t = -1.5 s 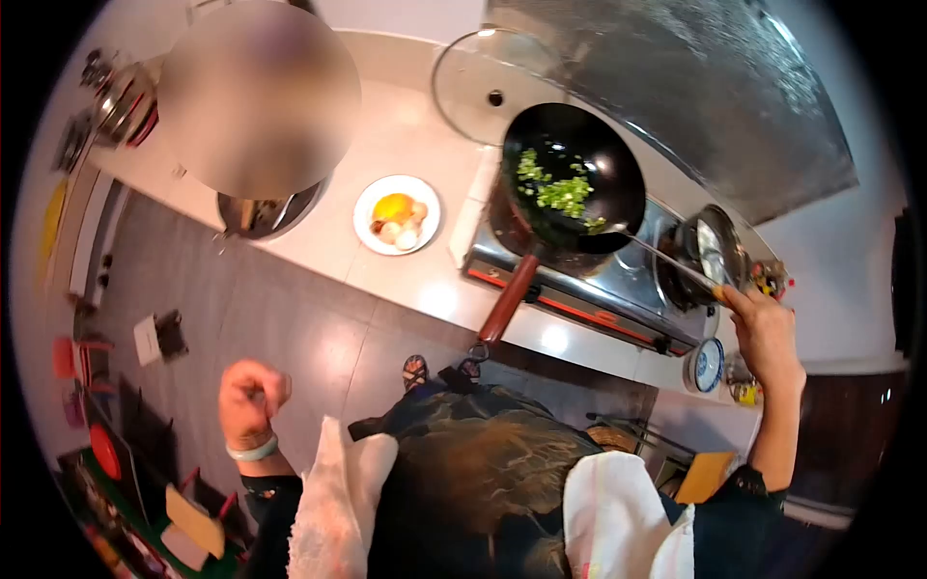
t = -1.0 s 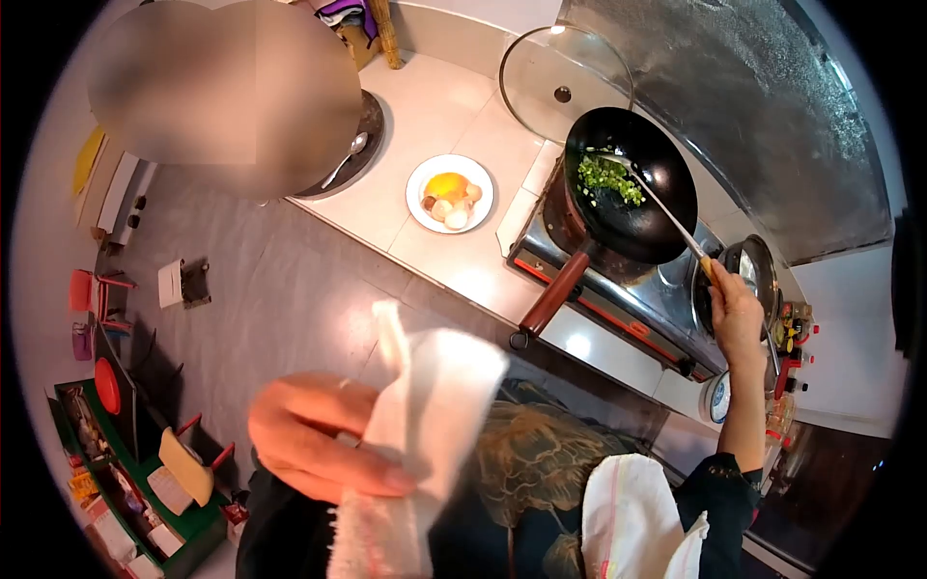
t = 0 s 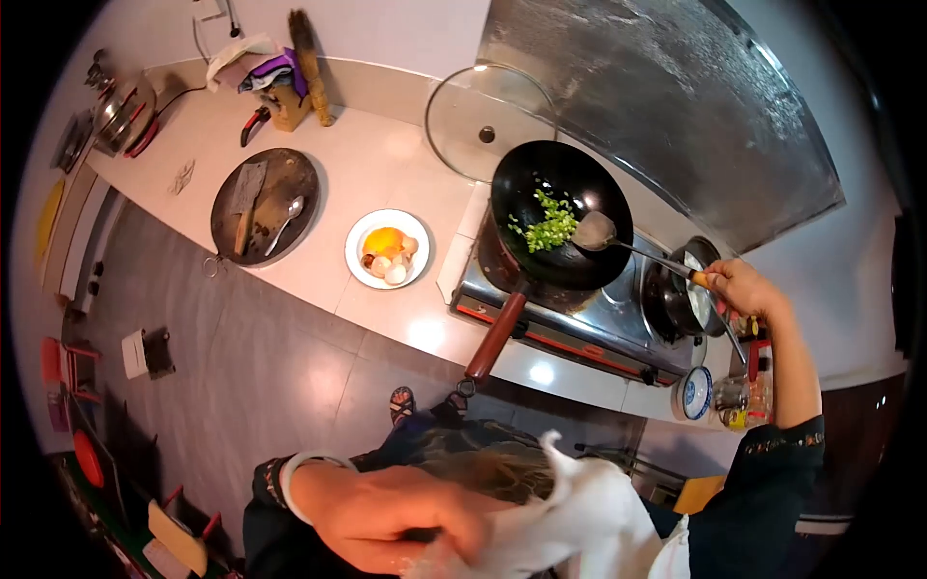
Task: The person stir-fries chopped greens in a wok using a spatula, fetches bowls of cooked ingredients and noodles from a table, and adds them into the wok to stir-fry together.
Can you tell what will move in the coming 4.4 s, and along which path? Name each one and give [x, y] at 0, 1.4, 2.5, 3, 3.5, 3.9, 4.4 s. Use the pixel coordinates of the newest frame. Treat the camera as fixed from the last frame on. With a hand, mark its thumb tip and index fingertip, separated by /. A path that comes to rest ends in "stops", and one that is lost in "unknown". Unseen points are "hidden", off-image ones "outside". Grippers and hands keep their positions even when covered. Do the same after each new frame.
metal spatula with wooden handle: [652, 256] [637, 296] [643, 284] [658, 266] [615, 199] [620, 238] [648, 292]
left hand: [441, 578]/[471, 561] outside outside [351, 399]/[372, 369] [344, 385]/[357, 375] [363, 379]/[371, 371] [365, 379]/[373, 373]
right hand: [710, 277]/[707, 285] [701, 347]/[688, 326] [710, 336]/[692, 314] [715, 304]/[708, 293] [678, 224]/[674, 224] [689, 269]/[673, 254] [717, 335]/[703, 319]

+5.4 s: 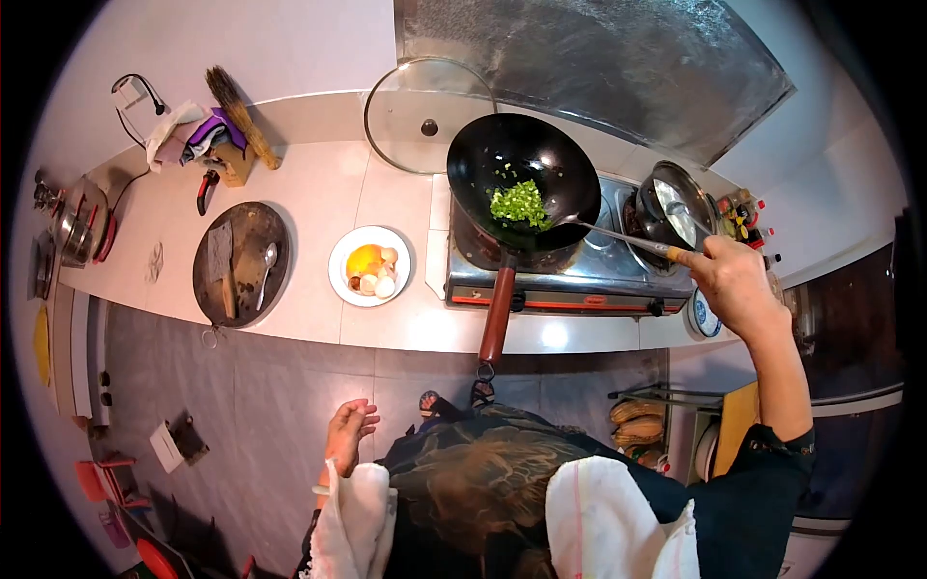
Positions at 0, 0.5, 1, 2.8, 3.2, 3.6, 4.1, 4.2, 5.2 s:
metal spatula with wooden handle: [633, 240] [575, 198] [577, 233] hidden hidden hidden hidden hidden hidden
left hand: [361, 407]/[366, 403] [338, 425]/[342, 425] [355, 455]/[356, 453] [332, 540]/[335, 539] [250, 563]/[255, 562] outside outside outside [168, 572]/[170, 569]
right hand: [704, 269]/[680, 253] [633, 242]/[621, 227] [628, 288]/[620, 267] [191, 476]/[164, 451] [87, 425]/[77, 409] [88, 419]/[83, 410] [138, 521]/[137, 519] [139, 522]/[138, 520] [134, 550]/[139, 551]

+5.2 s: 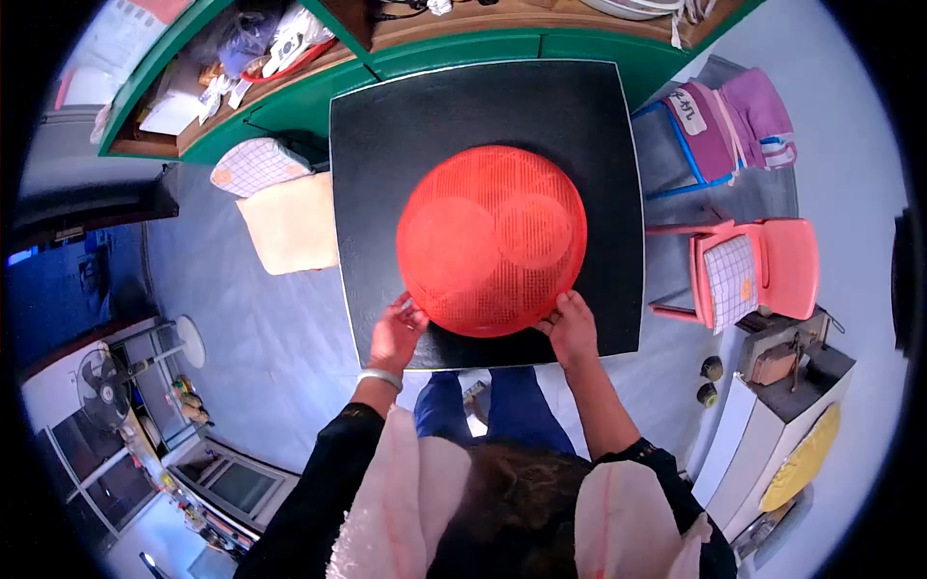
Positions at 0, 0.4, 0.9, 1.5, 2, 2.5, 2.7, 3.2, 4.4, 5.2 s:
red plastic mesh food cover: [491, 240] [470, 130] [495, 85] [517, 121] [517, 121] [517, 121] [517, 121] hidden hidden hidden
white bowl of noodles: hidden [444, 244] [451, 245] [453, 247] [407, 326] [272, 426] [238, 458] [235, 500] [262, 560] outside
blue-rimmed enamel bowl: hidden [531, 232] [531, 232] [530, 235] [517, 263] [427, 368] [333, 375] [208, 356] [188, 479] [193, 531]
left hand: [397, 302]/[409, 292] [347, 249]/[365, 233] [425, 284]/[424, 273] [430, 277]/[426, 262] [392, 364]/[383, 345] [285, 455]/[278, 437] [257, 482]/[250, 469] [252, 514]/[252, 510] [266, 557]/[272, 558] [303, 574]/[308, 575]
right hand: [563, 289]/[553, 277] [555, 91]/[546, 93] [561, 29]/[544, 42] [549, 262]/[552, 252] [539, 290]/[543, 263] [456, 383]/[458, 361] [356, 384]/[359, 369] [213, 358]/[215, 347] [185, 477]/[188, 474] [189, 535]/[191, 531]

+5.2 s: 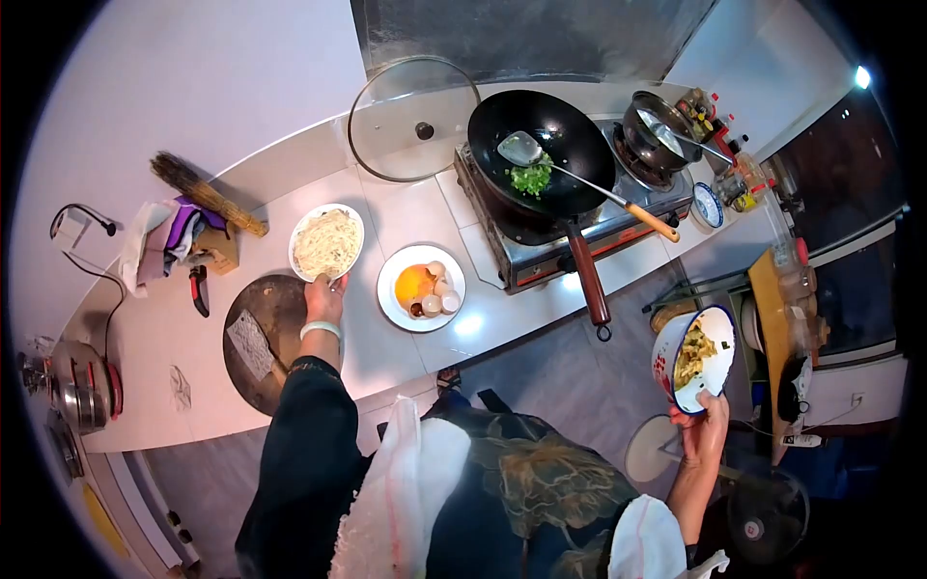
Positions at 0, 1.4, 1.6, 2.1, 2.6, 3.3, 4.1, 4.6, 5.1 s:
metal spatula with wooden handle: [591, 185] [591, 185] [591, 185] [591, 185] [587, 185] [616, 133] [599, 149] [576, 109] [657, 150]
white bowl of noodles: [326, 243] [339, 229] stops
blue-rimmed enamel bowl: [694, 359] [622, 233] [605, 217] [616, 215] [502, 165] [434, 221] [431, 226] [438, 227] [435, 234]
left hand: [328, 276]/[324, 263] [343, 270]/[346, 266] [516, 223]/[516, 206] [593, 227]/[571, 203] [486, 191]/[465, 173] [415, 250]/[396, 231] [410, 259]/[397, 240] [419, 257]/[407, 241] [417, 266]/[404, 249]
right hand: [706, 391]/[696, 377] [661, 248]/[641, 236] [647, 225]/[626, 218] [651, 214]/[625, 207] [646, 219]/[634, 200] [674, 120]/[665, 120] [684, 150]/[656, 140] [653, 106]/[629, 102] [736, 157]/[715, 146]

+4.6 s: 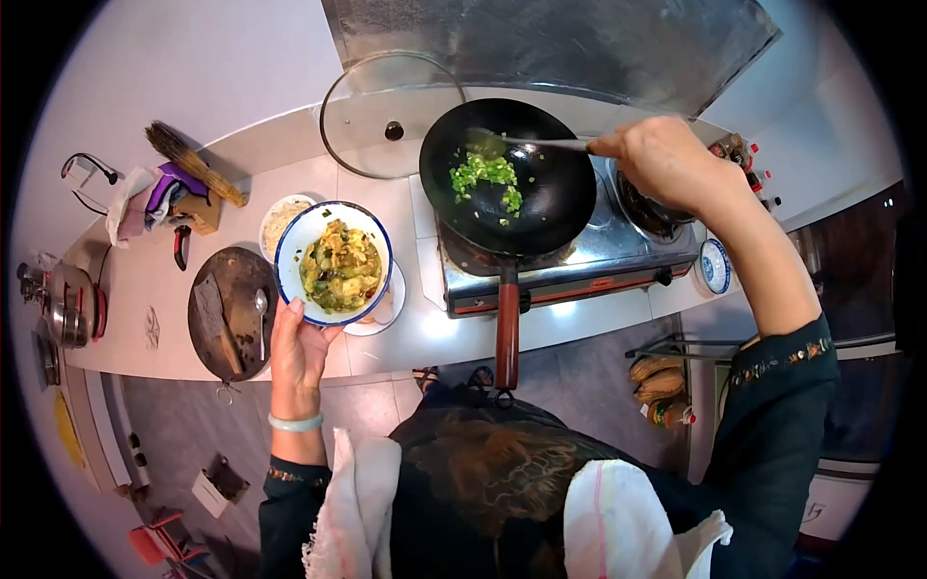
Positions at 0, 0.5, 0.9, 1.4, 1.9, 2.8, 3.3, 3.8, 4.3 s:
metal spatula with wooden handle: [547, 142] [630, 217] [597, 158] [569, 156] [576, 132] [602, 225] [605, 205] [589, 215] [610, 224]
blue-rimmed enamel bowl: [333, 263] [335, 267] [333, 272] [330, 274] [334, 271] [349, 261] [348, 265] [350, 264] [359, 259]
left hand: [297, 296]/[306, 270] [301, 301]/[308, 274] [301, 307]/[305, 279] [297, 309]/[301, 282] [300, 304]/[302, 275] [309, 296]/[321, 270] [309, 299]/[320, 273] [313, 300]/[319, 271] [320, 293]/[329, 262]
right hand: [635, 159]/[605, 147] [731, 261]/[704, 236] [676, 212]/[662, 193] [647, 174]/[642, 174] [652, 149]/[652, 144] [682, 266]/[654, 237] [691, 241]/[657, 217] [657, 260]/[643, 237] [695, 267]/[666, 237]

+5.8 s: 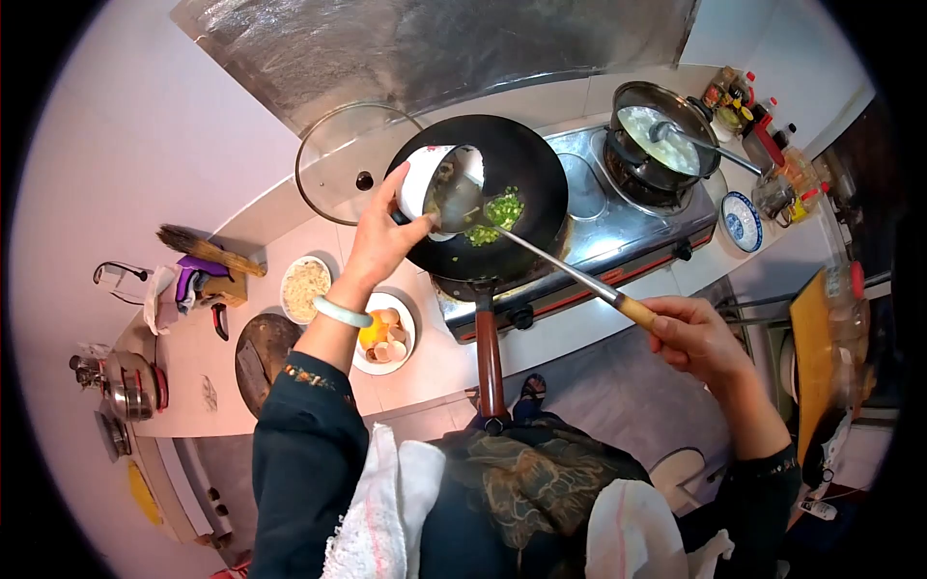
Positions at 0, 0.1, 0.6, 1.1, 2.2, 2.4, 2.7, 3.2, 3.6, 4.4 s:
metal spatula with wooden handle: [550, 259] [549, 267] [522, 267] [534, 271] [557, 246] [535, 239] [518, 243] [556, 238] [565, 230] [583, 212]
blue-rimmed enamel bowl: [440, 188] [439, 188] [435, 179] [423, 179] [424, 172] [436, 173] [440, 166] [440, 184] [444, 181] [460, 200]
left hand: [432, 219]/[409, 168] [429, 214]/[407, 164] [413, 197]/[392, 175] [404, 193]/[378, 169] [400, 188]/[378, 169] [415, 188]/[394, 176] [413, 185]/[402, 173] [402, 197]/[398, 172] [408, 195]/[403, 158] [424, 197]/[430, 167]
right hand: [654, 322]/[634, 307] [645, 325]/[623, 311] [606, 335]/[587, 318] [618, 348]/[600, 331] [634, 358]/[637, 323] [591, 356]/[596, 324] [586, 352]/[589, 318] [673, 321]/[661, 295] [688, 299]/[672, 266] [719, 236]/[686, 213]

